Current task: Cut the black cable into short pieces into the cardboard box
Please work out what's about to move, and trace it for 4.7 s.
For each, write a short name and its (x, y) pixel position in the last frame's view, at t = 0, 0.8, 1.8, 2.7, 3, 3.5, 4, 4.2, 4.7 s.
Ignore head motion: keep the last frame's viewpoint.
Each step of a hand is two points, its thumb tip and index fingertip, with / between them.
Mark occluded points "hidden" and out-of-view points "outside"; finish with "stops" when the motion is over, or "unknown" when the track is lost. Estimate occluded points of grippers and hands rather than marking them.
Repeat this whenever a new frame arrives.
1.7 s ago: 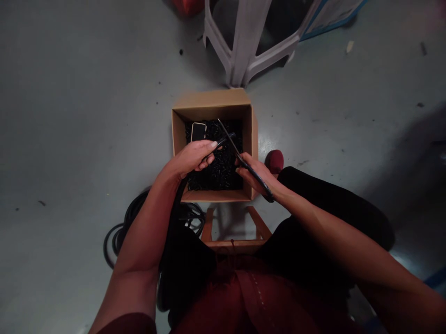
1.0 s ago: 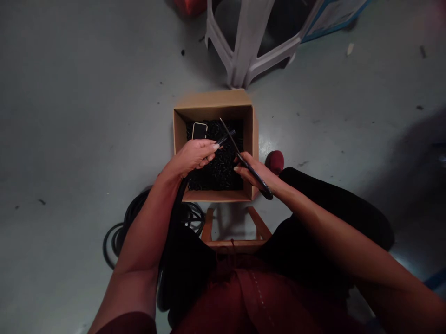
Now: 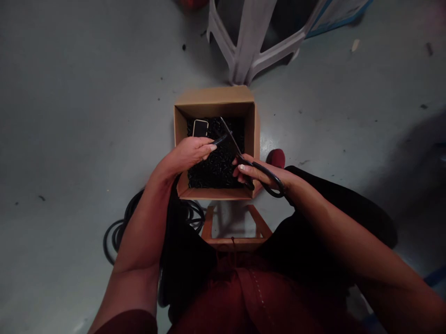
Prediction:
large black scissors: (242, 159) (243, 159) hidden (257, 147) (266, 137) (270, 131) (243, 152) (243, 153) (241, 156)
long black cable: (219, 141) (219, 144) (219, 143) (238, 158) (241, 157) (242, 151) (213, 129) (213, 130) (216, 133)
left hand: (215, 146)/(214, 157) (217, 151)/(211, 161) (217, 147)/(210, 158) (237, 164)/(240, 165) (239, 165)/(243, 165) (239, 156)/(243, 155) (210, 137)/(215, 133) (209, 138)/(215, 135) (212, 139)/(219, 137)

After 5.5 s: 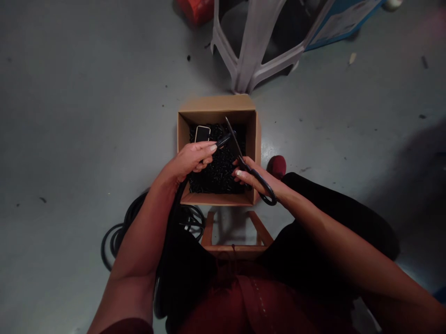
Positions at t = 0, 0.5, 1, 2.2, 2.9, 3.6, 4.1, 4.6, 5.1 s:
large black scissors: (244, 163) (245, 163) (246, 165) (246, 168) (238, 176) (241, 172) stops
left hand: (218, 147)/(223, 149) (218, 149)/(222, 153) (216, 150)/(219, 149) (213, 151)/(215, 153) (213, 148)/(215, 152) (219, 151)/(223, 150) stops
right hand: (235, 173)/(233, 166) (236, 170)/(239, 164) (240, 173)/(240, 170) (235, 172)/(239, 173) (230, 179)/(231, 180) (232, 175)/(232, 174) (230, 177)/(230, 173) stops

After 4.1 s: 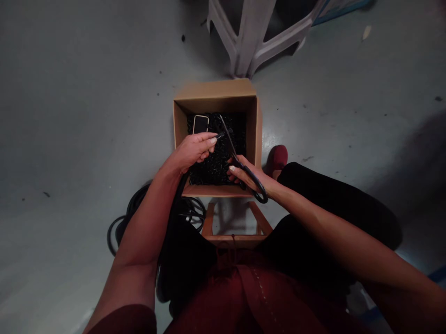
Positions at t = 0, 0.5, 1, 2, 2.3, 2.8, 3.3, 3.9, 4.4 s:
large black scissors: (238, 163) (239, 162) (239, 161) (242, 159) (242, 160) (251, 149) (261, 139) (247, 151) (240, 158)
long black cable: (219, 136) (220, 136) (219, 136) (221, 141) (219, 141) (229, 150) (236, 158) (212, 123) (214, 129)
left hand: (216, 141)/(222, 139) (217, 140)/(222, 138) (217, 140)/(222, 137) (219, 145)/(222, 149) (218, 146)/(219, 151) (224, 156)/(229, 159) (236, 165)/(241, 163) (210, 129)/(216, 134) (211, 133)/(218, 137)
right hand: (228, 168)/(228, 164) (231, 166)/(228, 163) (231, 164)/(229, 161) (233, 164)/(236, 165) (234, 165)/(239, 167) (236, 151)/(242, 152) (244, 148)/(252, 141) (235, 156)/(239, 152) (229, 167)/(231, 160)

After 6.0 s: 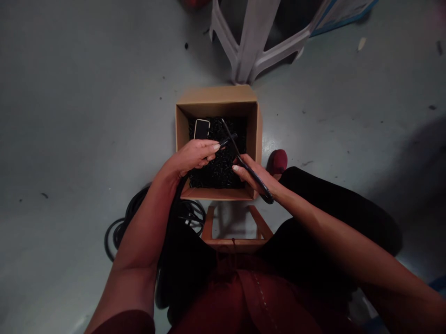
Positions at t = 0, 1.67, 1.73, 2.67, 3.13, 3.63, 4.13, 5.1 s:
large black scissors: (242, 162) (248, 162) (249, 159) (262, 143) (250, 157) (243, 162) (242, 162) hidden
long black cable: (222, 143) (218, 141) (218, 141) (239, 155) (215, 131) (218, 134) (220, 136) (221, 142)
left hand: (221, 148)/(219, 157) (215, 152)/(219, 149) (215, 151)/(219, 148) (234, 159)/(239, 159) (210, 136)/(215, 134) (214, 138)/(219, 137) (216, 141)/(222, 138) (218, 145)/(223, 146)
right hand: (232, 168)/(234, 164) (238, 163)/(242, 167) (238, 161)/(242, 164) (248, 149)/(255, 142) (236, 160)/(240, 158) (231, 169)/(233, 164) (231, 168)/(233, 165) unknown

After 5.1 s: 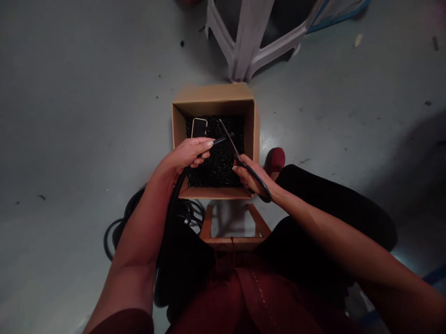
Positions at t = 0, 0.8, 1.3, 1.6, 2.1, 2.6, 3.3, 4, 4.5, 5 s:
large black scissors: hidden (254, 151) (261, 142) (257, 144) (240, 159) stops
long black cable: (217, 141) (231, 157) (236, 156) (225, 140) (214, 130) (217, 132) (218, 135) (220, 137) stops
left hand: (214, 144)/(219, 145) (227, 162)/(233, 161) (232, 162)/(236, 162) (220, 146)/(225, 147) (211, 135)/(217, 138) (214, 137)/(219, 141) (216, 139)/(220, 144) (218, 140)/(222, 146) stops

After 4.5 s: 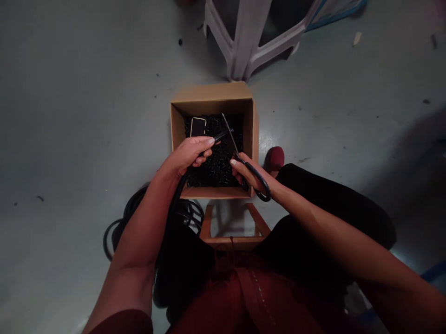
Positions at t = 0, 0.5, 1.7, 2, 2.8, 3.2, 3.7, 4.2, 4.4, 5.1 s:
large black scissors: (240, 160) (240, 159) hidden hidden (241, 164) (248, 152) (236, 160) (236, 162) stops
long black cable: (219, 137) (219, 138) (218, 139) (219, 140) (217, 144) (216, 139) (208, 128) (214, 135) (215, 137) (217, 139)
left hand: (216, 142)/(218, 149) (216, 141)/(219, 148) (216, 143)/(217, 149) (216, 145)/(216, 152) (214, 146)/(216, 152) (214, 145)/(216, 146) (205, 136)/(209, 133) (212, 141)/(215, 140) (213, 142)/(216, 142) (216, 143)/(217, 145)

